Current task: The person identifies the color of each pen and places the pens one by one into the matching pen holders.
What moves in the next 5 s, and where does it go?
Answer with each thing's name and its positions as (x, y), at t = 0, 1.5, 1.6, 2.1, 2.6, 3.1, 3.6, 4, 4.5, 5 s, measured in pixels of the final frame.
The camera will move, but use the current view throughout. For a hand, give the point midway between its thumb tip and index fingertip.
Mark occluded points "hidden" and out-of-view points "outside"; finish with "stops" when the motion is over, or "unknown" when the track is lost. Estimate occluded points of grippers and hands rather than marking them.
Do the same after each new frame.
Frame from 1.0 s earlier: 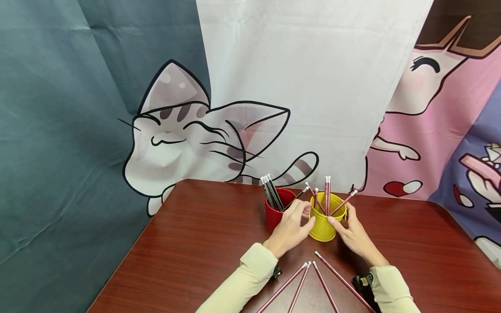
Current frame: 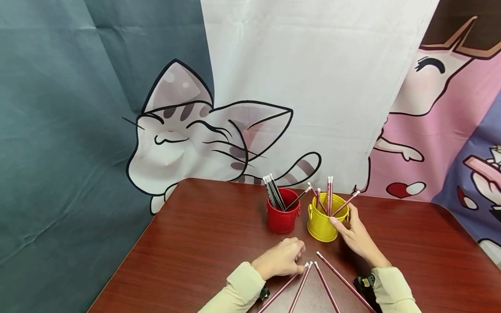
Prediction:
red pencil with white eraser: (283, 289) (283, 288) (283, 288) (286, 282) (289, 264) (293, 235) (293, 230) (294, 229) (300, 224) (314, 212)
left hand: (303, 263) (296, 282) (296, 281) (301, 273) (301, 250) (297, 228) (295, 225) (296, 223) (304, 218) (317, 207)

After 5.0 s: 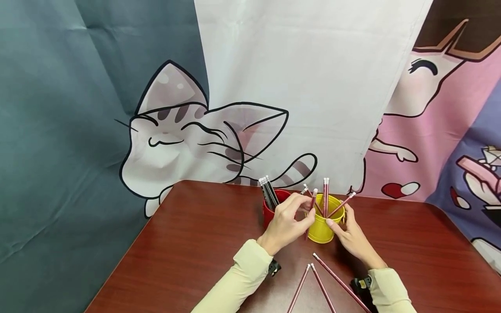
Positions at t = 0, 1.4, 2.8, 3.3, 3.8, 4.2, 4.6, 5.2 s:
red pencil with white eraser: (310, 214) (322, 184) (320, 194) (319, 198) (324, 199) (320, 198) (318, 195) (317, 203)
left hand: (314, 209) (327, 178) (324, 187) (325, 190) (327, 194) (323, 194) (319, 196) (318, 205)

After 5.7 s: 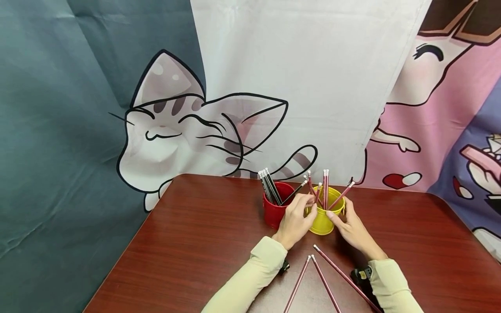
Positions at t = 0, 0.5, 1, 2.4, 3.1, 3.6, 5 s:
red pencil with white eraser: (317, 197) (338, 204) stops
red pencil with white eraser: (297, 286) (297, 286) (297, 286) (298, 272) (302, 252) (305, 237) (315, 202)
left hand: (316, 204) (315, 229) (303, 274) (305, 259) (308, 238) (309, 227) (319, 197)

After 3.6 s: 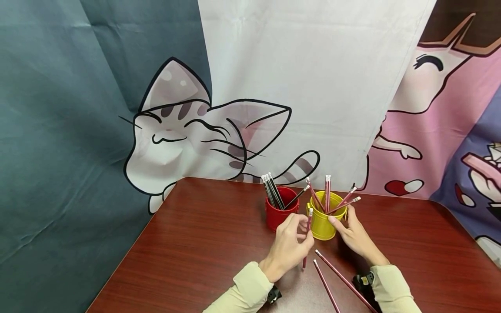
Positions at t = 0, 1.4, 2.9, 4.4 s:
red pencil with white eraser: (307, 239) (317, 205) (323, 186) (320, 202)
left hand: (311, 230) (321, 201) (328, 181) (322, 203)

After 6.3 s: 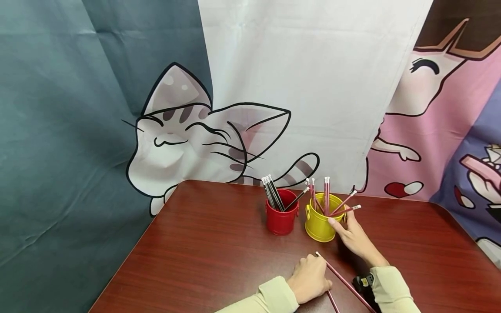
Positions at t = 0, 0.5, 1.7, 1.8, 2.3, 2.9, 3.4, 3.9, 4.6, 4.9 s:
red pencil with white eraser: (329, 293) (326, 293) (315, 284) (315, 283) (312, 268) (312, 259) (310, 247) (312, 232) (314, 218) (315, 208)
left hand: (327, 282) (325, 280) (317, 269) (317, 267) (315, 251) (315, 240) (314, 232) (315, 223) (317, 211) (319, 202)

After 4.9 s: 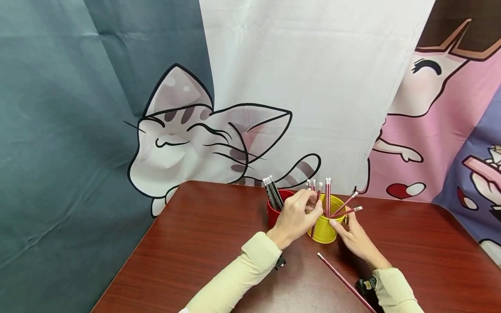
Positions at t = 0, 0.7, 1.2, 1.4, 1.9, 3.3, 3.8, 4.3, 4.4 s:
red pencil with white eraser: (316, 210) (324, 184) (325, 184) (324, 184) (323, 197) (319, 204) (315, 200) stops
left hand: (320, 203) (328, 178) (328, 177) (328, 178) (325, 195) (321, 208) (321, 229) (327, 259) (327, 261)

